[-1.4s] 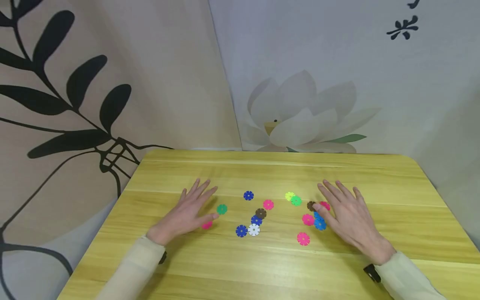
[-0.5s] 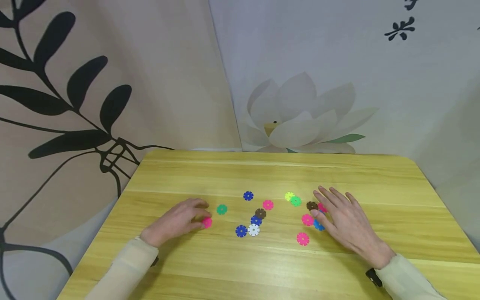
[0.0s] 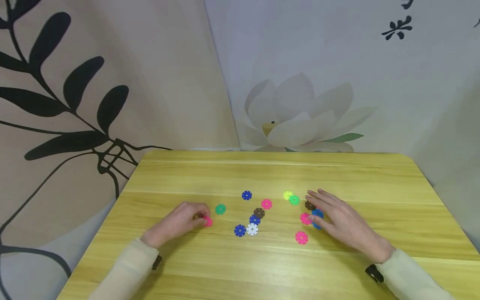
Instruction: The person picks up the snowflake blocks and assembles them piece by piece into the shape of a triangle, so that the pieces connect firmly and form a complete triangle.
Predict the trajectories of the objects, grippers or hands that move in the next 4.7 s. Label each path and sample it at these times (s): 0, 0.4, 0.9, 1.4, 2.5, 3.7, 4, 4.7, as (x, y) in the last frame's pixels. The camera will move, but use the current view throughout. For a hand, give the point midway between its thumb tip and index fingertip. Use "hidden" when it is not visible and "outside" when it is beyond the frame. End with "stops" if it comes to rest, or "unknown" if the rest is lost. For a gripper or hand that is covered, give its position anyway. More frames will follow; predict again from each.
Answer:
pink snowflake block: (208, 222) (221, 216) (234, 213) (241, 209) (257, 206) (271, 209) (272, 209) (275, 211)
pink snowflake block: (306, 218) (306, 218) (306, 219) (306, 217) (296, 208) (283, 207) stops
left hand: (205, 222) (218, 217) (229, 213) (235, 208) (253, 204) (265, 206) (265, 206) (269, 208)
right hand: (304, 208) (299, 217) (299, 218) (299, 220) (290, 209) (280, 209) stops

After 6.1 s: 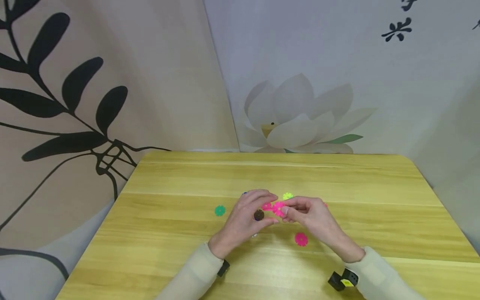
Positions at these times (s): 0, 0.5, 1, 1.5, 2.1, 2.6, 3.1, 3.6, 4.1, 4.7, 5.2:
pink snowflake block: (271, 208) (266, 208) (264, 209) (262, 208) (264, 210) (265, 211) (265, 213) (265, 211) (262, 206) (257, 206) (255, 207)
pink snowflake block: (281, 209) (275, 211) (273, 210) (271, 209) (273, 211) (275, 211) (275, 212) (274, 211) (272, 208) (265, 208) (264, 210)
brown snowflake block: hidden (310, 207) (310, 207) (309, 206) (293, 205) (286, 209) (285, 210) (284, 208) (281, 206) (275, 207) (275, 207)
right hand: (276, 209) (297, 198) (306, 203) (303, 205) (290, 204) (281, 210) (280, 212) (278, 210) (278, 205) (290, 198) (287, 202)

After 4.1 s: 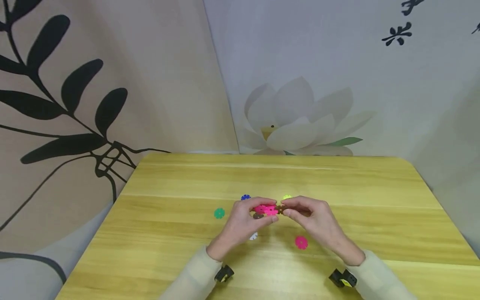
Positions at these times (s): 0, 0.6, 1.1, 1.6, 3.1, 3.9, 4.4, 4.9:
pink snowflake block: (271, 211) (265, 211) (263, 213) (263, 213) (266, 216) (261, 213) (261, 213) (256, 214)
brown snowflake block: (281, 209) (275, 210) (275, 210) (274, 211) (277, 215) (275, 212) (273, 212) (269, 212)
light green snowflake block: (293, 203) (293, 203) (293, 202) (294, 205) (288, 215) (285, 214) (282, 214) (278, 212)
right hand: (278, 208) (290, 201) (287, 204) (288, 205) (283, 213) (279, 211) (276, 208) (282, 203)

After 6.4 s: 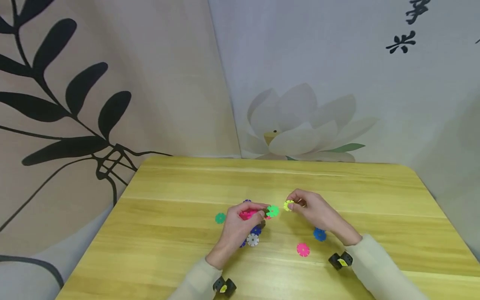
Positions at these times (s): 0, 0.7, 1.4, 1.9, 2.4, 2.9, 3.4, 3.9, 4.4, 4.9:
pink snowflake block: (245, 215) (246, 216) (250, 218) (250, 214) (250, 217) (251, 210) (250, 206) (253, 198) (258, 185) (260, 181)
pink snowflake block: (252, 214) (252, 216) (256, 219) (257, 213) (260, 217) (260, 212) (259, 210) (262, 203) (264, 193) (265, 189)
brown snowflake block: (265, 212) (265, 213) (270, 216) (270, 216) (269, 215) (270, 212) (268, 212) (270, 207) (270, 200) (269, 197)
yellow snowflake block: (289, 206) (287, 210) (287, 214) (287, 214) (287, 213) (287, 214) (285, 216) (284, 216) (282, 214) (277, 213)
left hand: (262, 211) (262, 213) (268, 217) (268, 210) (254, 198) (250, 195) (244, 191) (251, 200) (264, 213) (268, 213)
right hand: (283, 205) (281, 211) (282, 216) (281, 212) (282, 209) (283, 212) (282, 215) (283, 215) (281, 213) (278, 214)

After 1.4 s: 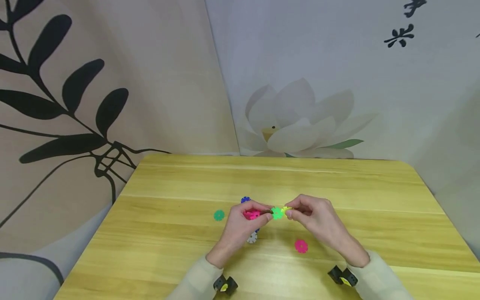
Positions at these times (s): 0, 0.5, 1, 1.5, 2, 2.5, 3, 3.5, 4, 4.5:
pink snowflake block: (248, 214) (249, 210) (249, 213) (249, 206) (249, 203) (252, 195) (257, 182) (259, 177) (269, 174) (266, 174)
pink snowflake block: (255, 215) (255, 209) (258, 213) (259, 208) (258, 206) (260, 200) (263, 189) (264, 186) stops
brown snowflake block: (269, 212) (268, 212) (268, 211) (269, 208) (267, 208) (268, 204) (269, 196) (268, 193) stops
light green snowflake block: (277, 213) (278, 213) (278, 211) (277, 211) (276, 212) (276, 209) (275, 205) (272, 203) (272, 201) (269, 201)
yellow snowflake block: (286, 210) (285, 210) (285, 209) (286, 210) (283, 212) (282, 212) (280, 210) (276, 209) (274, 209) (270, 209)
left hand: (267, 213) (267, 206) (253, 194) (248, 191) (243, 188) (250, 196) (263, 209) (267, 209) (267, 208) (263, 207)
right hand: (281, 212) (279, 208) (280, 205) (282, 208) (281, 211) (281, 211) (280, 209) (276, 210) (273, 211) (298, 203)

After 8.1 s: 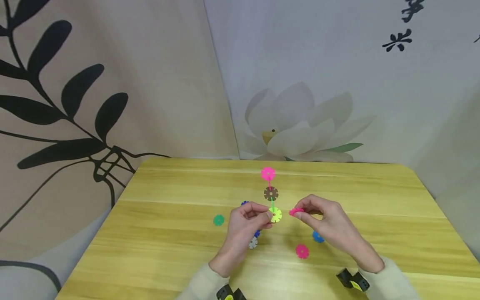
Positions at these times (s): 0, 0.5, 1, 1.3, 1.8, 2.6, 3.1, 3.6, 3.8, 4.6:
yellow snowflake block: (275, 215) (274, 214) (276, 216) (275, 217) (275, 214) (269, 209) stops
pink snowflake block: (296, 212) (288, 212) (286, 215) (283, 216) (283, 215) (278, 209) stops
right hand: (289, 212) (282, 214) (282, 219) (282, 221) (279, 218) (293, 218) (307, 220) (313, 222) (311, 222) (313, 226)

